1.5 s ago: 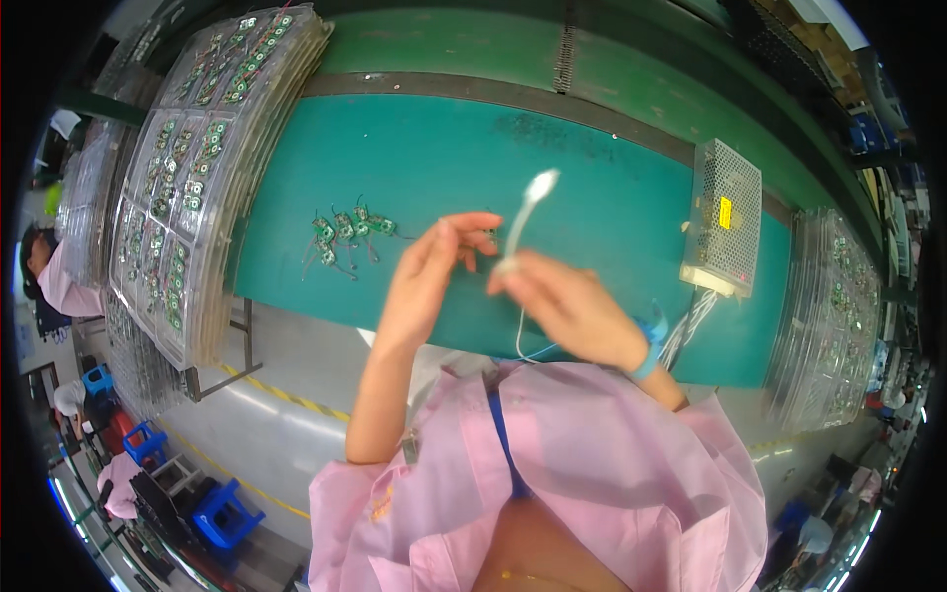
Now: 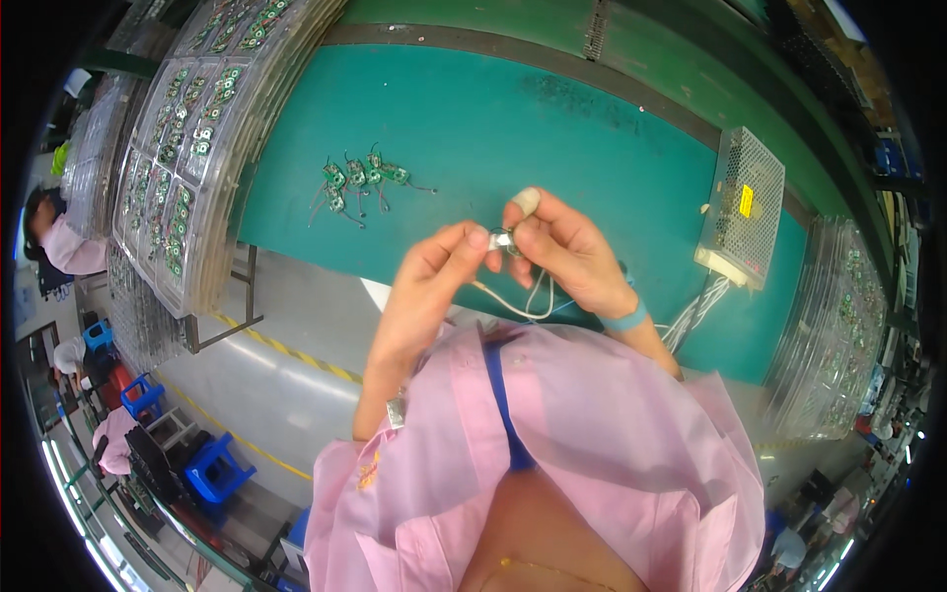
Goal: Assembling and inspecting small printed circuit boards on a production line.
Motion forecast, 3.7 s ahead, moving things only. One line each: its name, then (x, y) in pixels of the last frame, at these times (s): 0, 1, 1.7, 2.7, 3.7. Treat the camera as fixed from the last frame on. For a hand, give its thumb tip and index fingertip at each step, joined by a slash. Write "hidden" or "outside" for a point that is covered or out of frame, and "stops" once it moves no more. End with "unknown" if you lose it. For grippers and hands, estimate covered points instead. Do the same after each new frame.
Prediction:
white test cable: (516, 311) (516, 304) (481, 198) stops
small green wired circuit board: (513, 241) (523, 233) (602, 166) (488, 212) (484, 192)
small green wired circuit board: (397, 175) (397, 175) (397, 175) hidden (443, 253)
left hand: (479, 236)/(495, 263) (486, 228)/(503, 247) (367, 161)/(357, 137) (488, 237)/(487, 232) (433, 229)/(434, 211)
right hand: (516, 234)/(504, 230) (544, 228)/(540, 272) (606, 179)/(586, 191) (501, 229)/(499, 262) (484, 211)/(480, 226)

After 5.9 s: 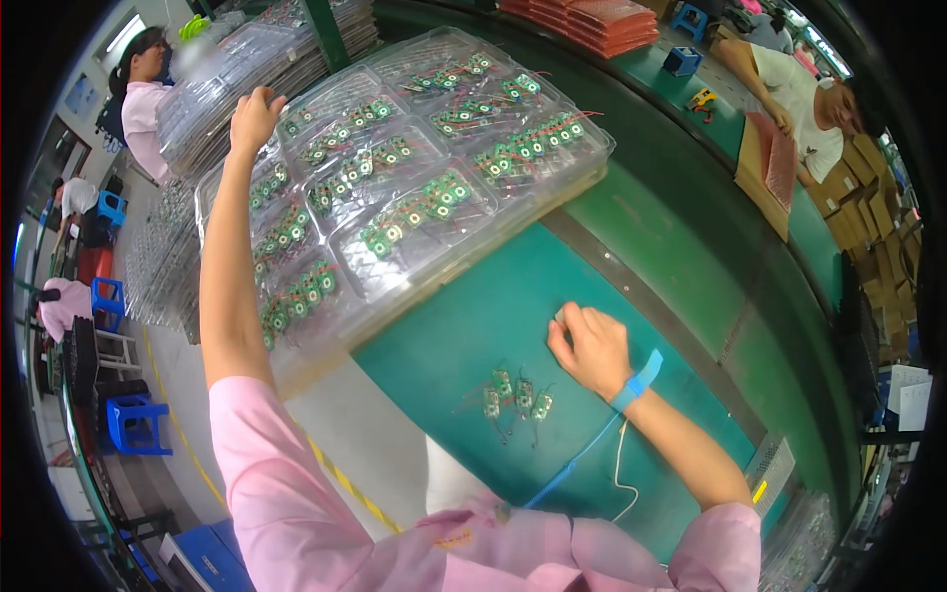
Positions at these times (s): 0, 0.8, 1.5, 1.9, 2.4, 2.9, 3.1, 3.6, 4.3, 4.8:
small green wired circuit board: (491, 403) (491, 403) (491, 403) (491, 403) (491, 403) (491, 403) (491, 403) (489, 410) (485, 420) (464, 410)
small green wired circuit board: (543, 406) (543, 406) (543, 406) (543, 406) (543, 406) (543, 406) (543, 406) (532, 396) (557, 371) (568, 417)
clear plastic tray of circuit boards: (388, 178) (388, 178) (369, 168) (365, 184) (374, 170) (360, 189) stops
left hand: (280, 102)/(270, 104) (365, 262)/(349, 226) (402, 275)/(388, 251) (424, 279)/(412, 261) (419, 269)/(394, 242) (417, 270)/(397, 247) (455, 323)/(444, 298) (492, 386)/(481, 366) (489, 405)/(475, 389) (474, 397)/(471, 385)

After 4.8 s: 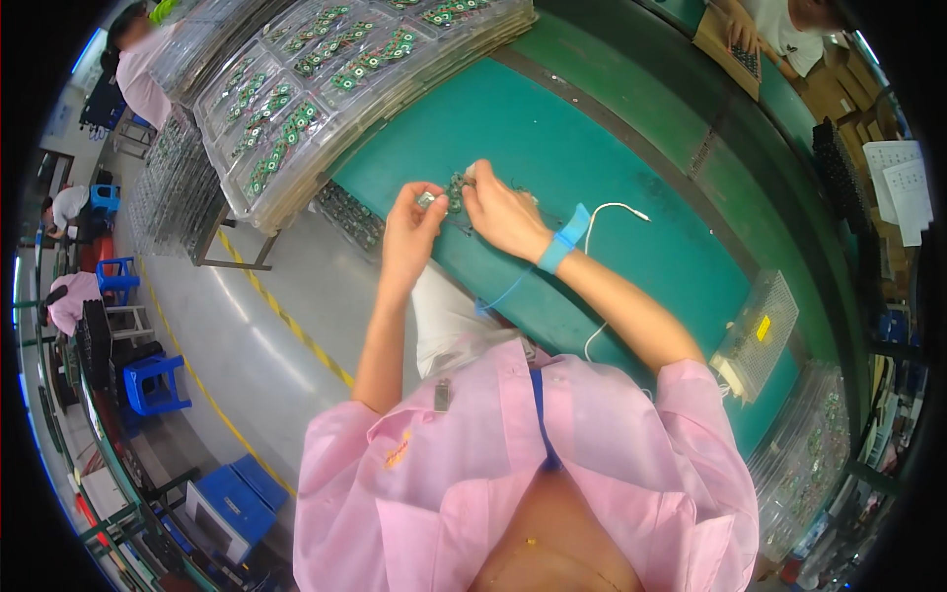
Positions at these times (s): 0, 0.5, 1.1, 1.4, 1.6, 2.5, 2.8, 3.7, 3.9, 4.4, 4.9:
small green wired circuit board: (426, 200) (425, 201) (415, 218) (457, 210) (464, 205) (491, 214) (488, 218) (378, 173) hidden hidden hidden
bunch of small green circuit boards: (459, 189) (456, 189) (467, 173) (487, 165) (502, 164) (503, 181) (503, 190) (403, 147) (301, 81) (267, 20) (288, 23)
left hand: (441, 202)/(438, 195) (445, 199)/(447, 190) (428, 211)/(432, 199) (450, 208)/(458, 195) (454, 208)/(463, 199) (481, 192)/(488, 193) (485, 195)/(492, 191) (387, 135)/(394, 134) (300, 66)/(309, 65) (285, 2)/(289, 4) (298, 5)/(295, 6)
right hand: (468, 195)/(480, 183) (458, 204)/(477, 189) (476, 183)/(487, 178) (497, 178)/(496, 182) (508, 173)/(506, 177) (507, 198)/(508, 191) (512, 197)/(514, 198) (524, 93)/(517, 93) (528, 108)/(529, 103) (541, 135)/(542, 126) (542, 140)/(542, 128)

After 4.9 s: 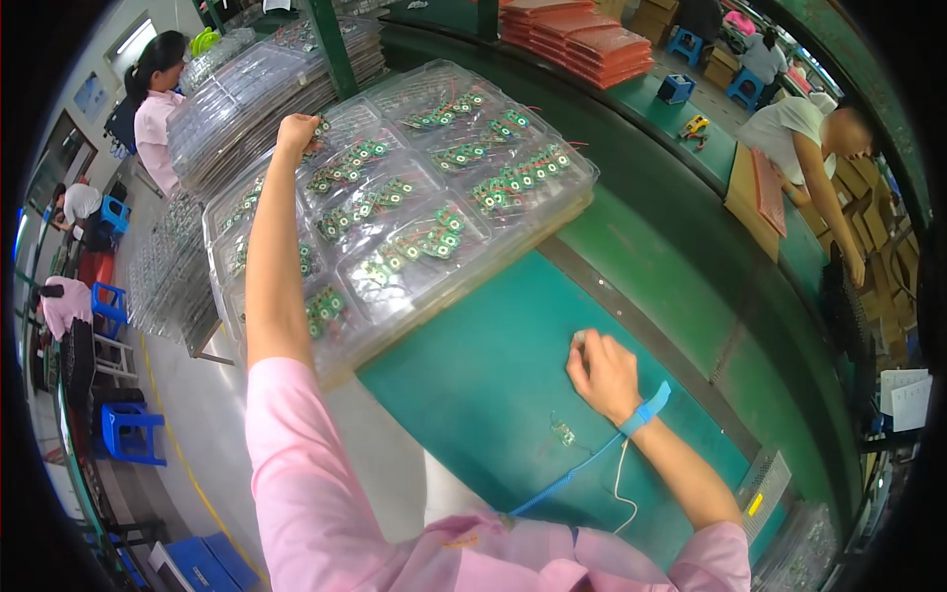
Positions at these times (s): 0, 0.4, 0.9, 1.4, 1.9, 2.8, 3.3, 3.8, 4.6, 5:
bunch of small green circuit boards: (317, 135) (318, 139) (309, 153) (309, 153) (309, 153) (309, 153) (309, 153) (309, 153) (309, 153) hidden
small green wired circuit board: (564, 432) (564, 432) (564, 432) (564, 432) (557, 423) (316, 142) (321, 134) hidden hidden hidden
left hand: (329, 114)/(326, 112) (306, 127)/(299, 123) (309, 125)/(314, 128) (491, 438)/(500, 423) (529, 432)/(531, 413) (308, 125)/(314, 126) (323, 105)/(324, 104) (335, 139)/(347, 129) (524, 397)/(541, 380) (509, 402)/(523, 384)
right hand: (579, 352)/(582, 342) (579, 350)/(580, 342) (578, 349)/(580, 340) (572, 401)/(580, 384) (556, 423)/(560, 417) (570, 358)/(575, 349) (568, 360)/(573, 350) (569, 360)/(573, 350) (565, 360)/(570, 351) (549, 334)/(556, 332)

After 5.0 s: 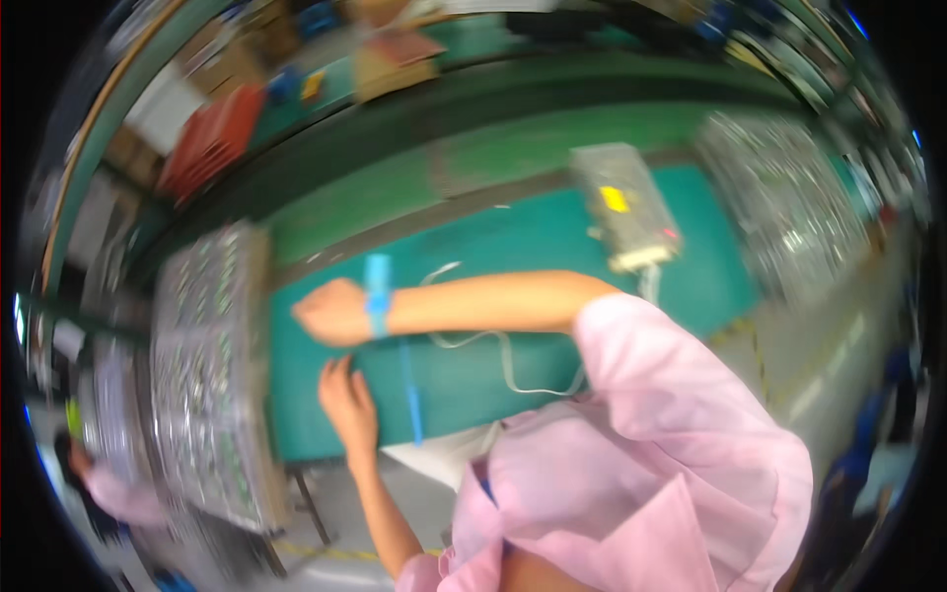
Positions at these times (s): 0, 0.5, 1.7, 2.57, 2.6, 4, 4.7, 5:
white test cable: (496, 336) (496, 336) (496, 336) (496, 336) (496, 336) (501, 370) (509, 379) (523, 370)
cluster of green wired circuit boards: hidden hidden (794, 224) (491, 266) stops
small green wired circuit board: hidden hidden hidden hidden hidden hidden (503, 258) (497, 308)
left hand: (358, 380)/(349, 361) (350, 383)/(341, 364) (346, 385)/(340, 365) (348, 387)/(341, 368) (347, 388)/(341, 370) (432, 291)/(427, 273) (423, 389)/(429, 382) (458, 376)/(473, 371)
right hand: (317, 323)/(319, 317) (642, 199)/(637, 172) (791, 199)/(790, 212) (551, 198)/(553, 175) (593, 181)/(593, 161) (504, 276)/(494, 258) (512, 257)/(507, 261) (505, 300)/(496, 303)

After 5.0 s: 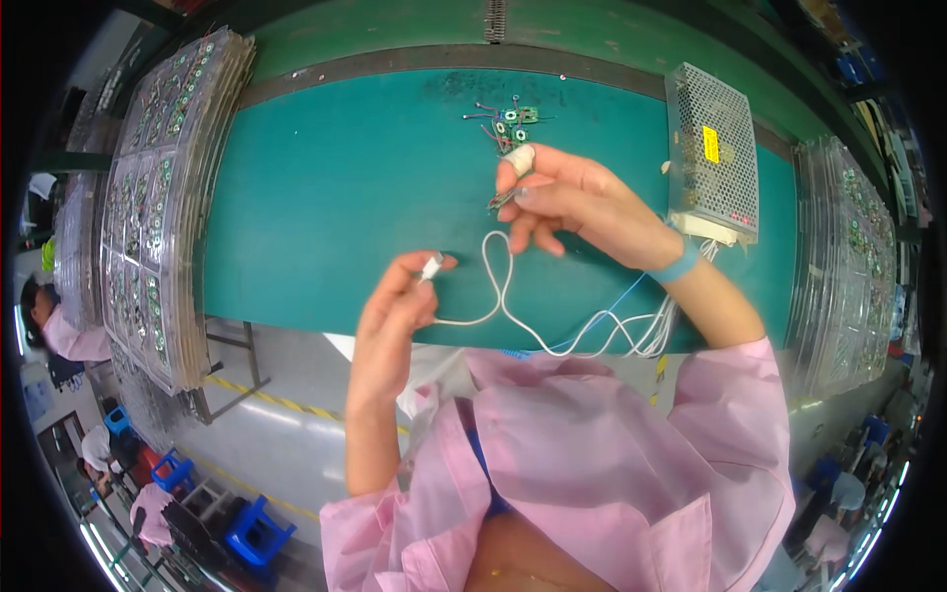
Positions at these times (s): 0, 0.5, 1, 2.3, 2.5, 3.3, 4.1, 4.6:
white test cable: (506, 284) (524, 309) (537, 327) (517, 221) (516, 221) (466, 258) (487, 267) (472, 225)
small green wired circuit board: (505, 198) (487, 260) (497, 289) (489, 309) (488, 309) hidden (376, 246) (376, 246)
small green wired circuit board: (547, 203) (547, 203) (547, 203) (547, 203) (547, 203) hidden (547, 193) (474, 297)
left hand: (419, 269)/(441, 268) (440, 286)/(463, 288) (466, 302)/(484, 299) (476, 318)/(486, 325) (479, 316)/(487, 323) (390, 348)/(414, 355) (401, 310)/(423, 316) (440, 321)/(461, 324)
right hand: (521, 191)/(506, 190) (503, 251)/(489, 242) (505, 276)/(489, 275) (501, 304)/(529, 342) (499, 303)/(526, 339) (500, 219)/(500, 259) (572, 202)/(582, 190) (502, 282)/(489, 275)

